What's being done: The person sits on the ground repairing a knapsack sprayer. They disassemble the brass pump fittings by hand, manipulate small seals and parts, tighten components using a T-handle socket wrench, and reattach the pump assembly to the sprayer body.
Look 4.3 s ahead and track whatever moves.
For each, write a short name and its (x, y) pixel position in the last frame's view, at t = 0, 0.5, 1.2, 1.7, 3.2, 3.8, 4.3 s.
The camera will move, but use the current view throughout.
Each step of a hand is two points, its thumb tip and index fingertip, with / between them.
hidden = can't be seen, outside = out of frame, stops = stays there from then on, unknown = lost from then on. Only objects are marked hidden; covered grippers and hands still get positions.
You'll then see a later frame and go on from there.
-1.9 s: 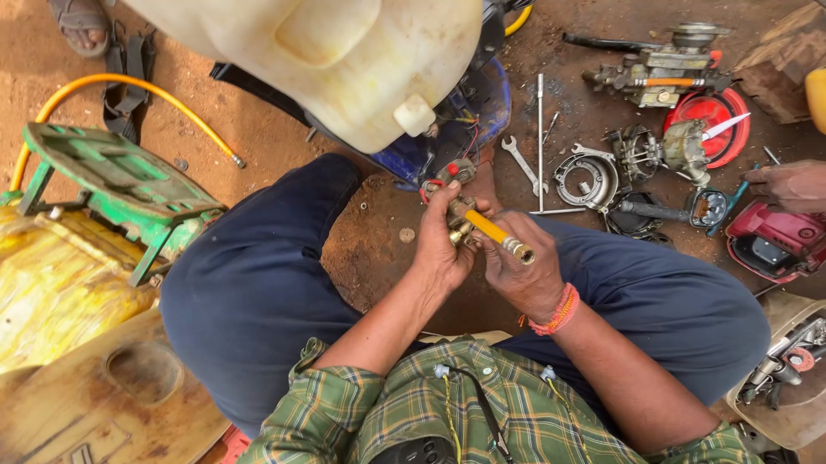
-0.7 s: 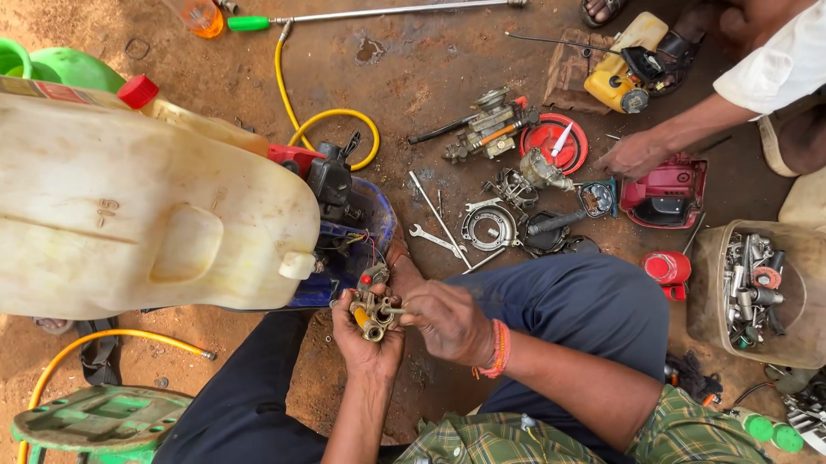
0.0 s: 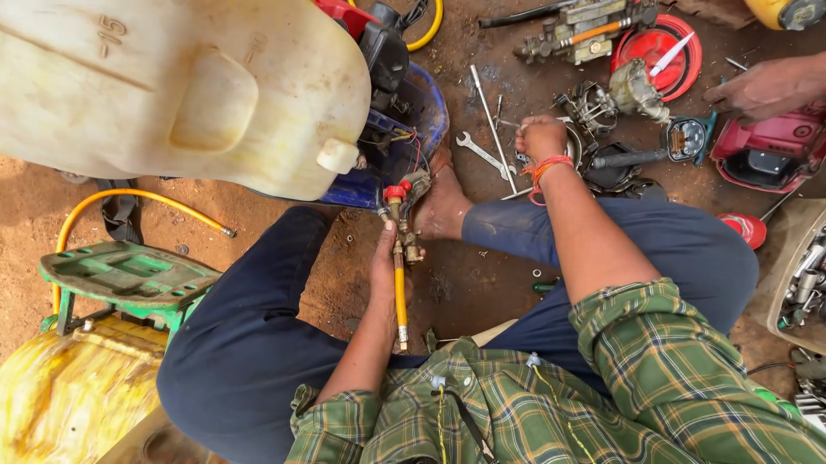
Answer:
brass pump assembly with red knob and short yellow hose: (404, 232) (392, 215) (374, 226) stops
small round metal valve insert: hidden hidden (465, 293) (438, 268) (430, 256) (434, 257) (447, 263)
left hand: (388, 227)/(404, 231) (380, 234)/(352, 240) (453, 299)/(476, 268) (424, 273)/(436, 255) (428, 271)/(421, 241) (418, 276)/(426, 254) (445, 270)/(438, 253)
right hand: (524, 131)/(524, 128) (511, 142)/(519, 119) (509, 303)/(502, 274) (466, 260)/(456, 251) (471, 247)/(474, 243) (459, 282)/(434, 264) (454, 268)/(455, 254)

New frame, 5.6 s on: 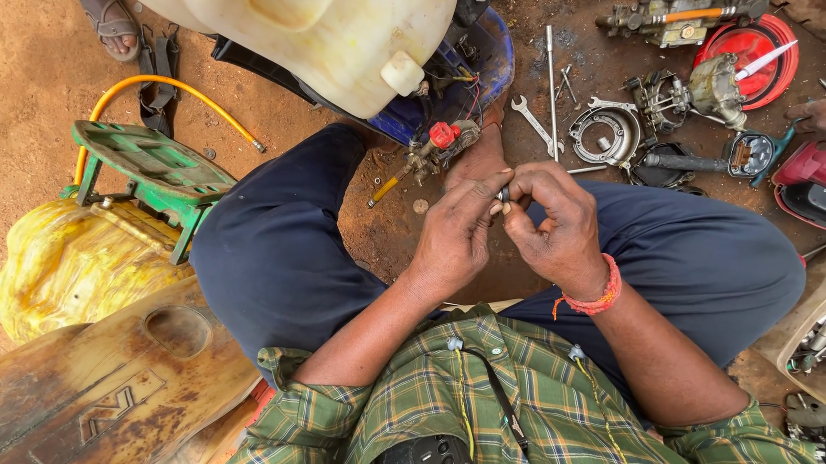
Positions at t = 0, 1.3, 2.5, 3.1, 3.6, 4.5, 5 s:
small round metal valve insert: (503, 195) (498, 197) (506, 203) (495, 201) (500, 203) (509, 200) (521, 201)
small O-ring seal: hidden (502, 196) hidden (513, 232) hidden hidden hidden
thin metal pin: hidden hidden (525, 213) (536, 215) (545, 217) (537, 218) (549, 213)
left hand: (498, 209)/(508, 170) (486, 198)/(506, 182) (494, 211)/(510, 189) (487, 205)/(506, 185) (483, 204)/(507, 185) (502, 209)/(512, 189) (509, 210)/(515, 198)
right hand: (513, 206)/(515, 194) (509, 208)/(507, 195) (526, 209)/(532, 206) (508, 231)/(517, 227) (552, 221)/(553, 207) (538, 218)/(544, 212) (553, 217)/(557, 208)

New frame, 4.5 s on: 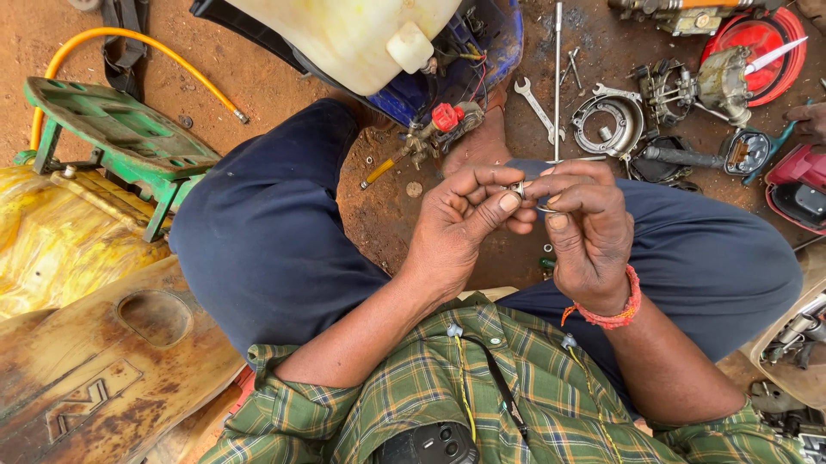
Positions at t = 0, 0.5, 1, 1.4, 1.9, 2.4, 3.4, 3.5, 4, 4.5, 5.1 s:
small round metal valve insert: (519, 189) (532, 191) (555, 206) (577, 220) (565, 201) (552, 197) (460, 119) (451, 115) (497, 125) (511, 173) hidden
small O-ring seal: hidden hidden hidden hidden hidden hidden (466, 163) (461, 159) (496, 169) (528, 201) (514, 188)
thin metal pin: (549, 210) (562, 206) (583, 223) (601, 238) hidden hidden hidden hidden hidden hidden hidden
left hand: (510, 198)/(521, 178) (519, 200)/(524, 187) (571, 426)/(599, 422) (587, 237)/(592, 201) (563, 209)/(579, 188) (544, 197)/(563, 186) (440, 106)/(476, 110) (428, 104)/(467, 109) (470, 113)/(510, 119) (498, 155)/(521, 170) (492, 166)/(519, 182)
right hand: (549, 209)/(557, 204) (566, 210)/(571, 201) (732, 409)/(715, 391) (610, 233)/(628, 224) (575, 209)/(588, 199) (589, 215)/(595, 183) (453, 289)/(439, 219) (462, 269)/(453, 213) (508, 195)/(515, 170) (521, 224)/(540, 204) (527, 217)/(539, 191)

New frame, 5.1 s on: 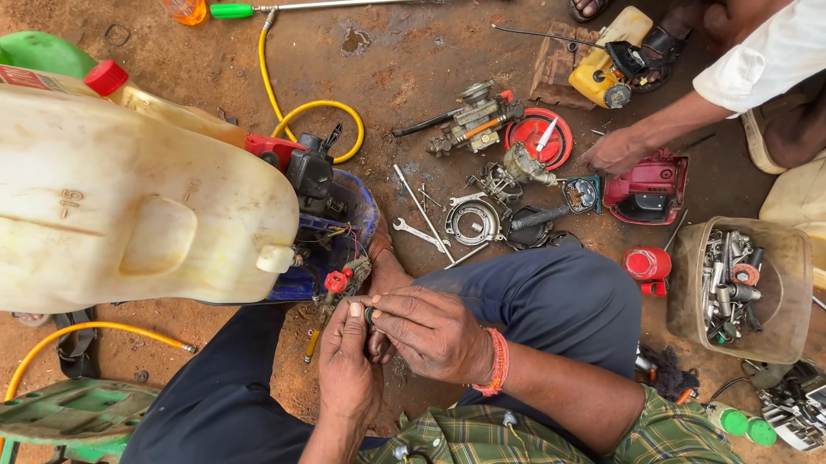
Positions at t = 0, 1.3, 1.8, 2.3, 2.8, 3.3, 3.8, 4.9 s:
small round metal valve insert: hidden (365, 316) (373, 323) hidden hidden hidden (398, 251) (392, 284)
left hand: (354, 303)/(380, 304) (352, 314)/(379, 318) (362, 322)/(383, 322) (365, 313)/(343, 284) (362, 305)/(365, 318) (382, 305)/(366, 291) (336, 271)/(338, 276) (385, 285)/(382, 274)
right hand: (386, 333)/(377, 314) (377, 330)/(375, 314) (377, 334)/(383, 311) (379, 314)/(371, 311) (370, 305)/(363, 307) (393, 273)/(377, 265) (411, 248)/(400, 242) (406, 279)/(392, 266)

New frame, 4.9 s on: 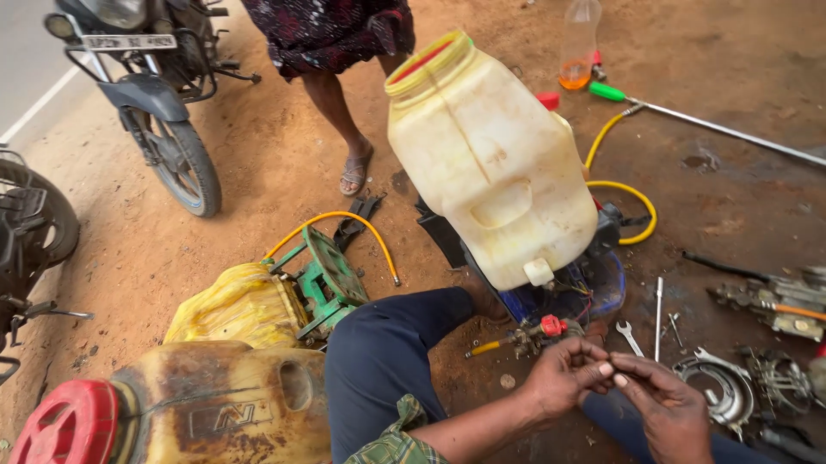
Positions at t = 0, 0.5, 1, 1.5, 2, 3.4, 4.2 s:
brass pump assembly with red knob and short yellow hose: (534, 334) (534, 334) (539, 322) (546, 340) (552, 343) (557, 348) (563, 347)
small round metal valve insert: (609, 372) (610, 376) (673, 356) (616, 356) (554, 367) (566, 368) hidden
left hand: (607, 368)/(608, 358) (604, 380)/(612, 364) (523, 339)/(509, 313) (554, 376)/(532, 337) (554, 355)/(549, 351) (559, 345)/(537, 340) (567, 359)/(564, 348)
right hand: (623, 382)/(621, 360) (626, 384)/(622, 373) (669, 364)/(682, 341) (616, 365)/(621, 347) (560, 373)/(556, 360) (573, 372)/(567, 360) (576, 377)/(571, 363)

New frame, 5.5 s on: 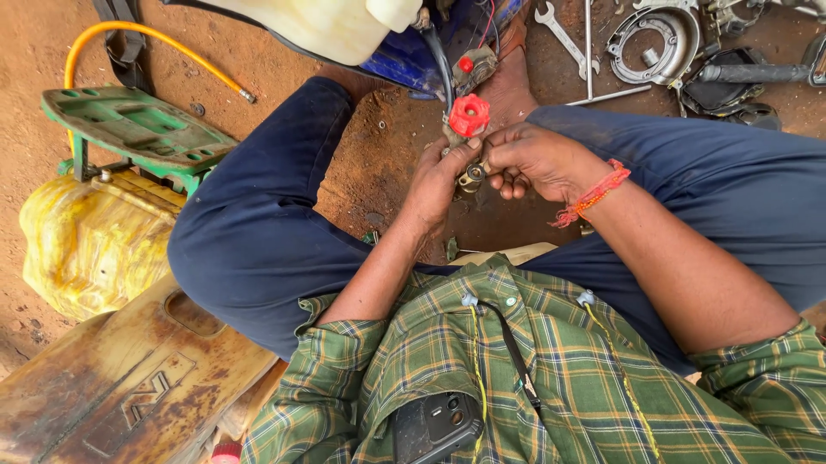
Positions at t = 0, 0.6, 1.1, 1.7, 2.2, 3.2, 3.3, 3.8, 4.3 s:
brass pump assembly with red knob and short yellow hose: (467, 148) (449, 135) (446, 131) (453, 128) (469, 124) (483, 135) (479, 137) (469, 153) (468, 144)
T-handle socket wrench: (589, 39) (589, 39) (589, 39) (589, 39) (589, 39) (589, 39) (589, 39) (569, 13) outside
left hand: (472, 141)/(474, 141) (473, 141)/(464, 130) (462, 143)/(459, 131) (470, 134)/(472, 137) (457, 111)/(472, 125) (443, 92)/(491, 114) (440, 90)/(487, 116) (427, 109)/(482, 126) (427, 107)/(485, 124)
right hand: (486, 162)/(487, 170) (497, 126)/(480, 146) (467, 159)/(471, 129) (483, 173)/(485, 101) (462, 170)/(487, 105) (596, 26)/(617, 22) (598, 44)/(621, 41) (574, 89)/(575, 88) (598, 2)/outside

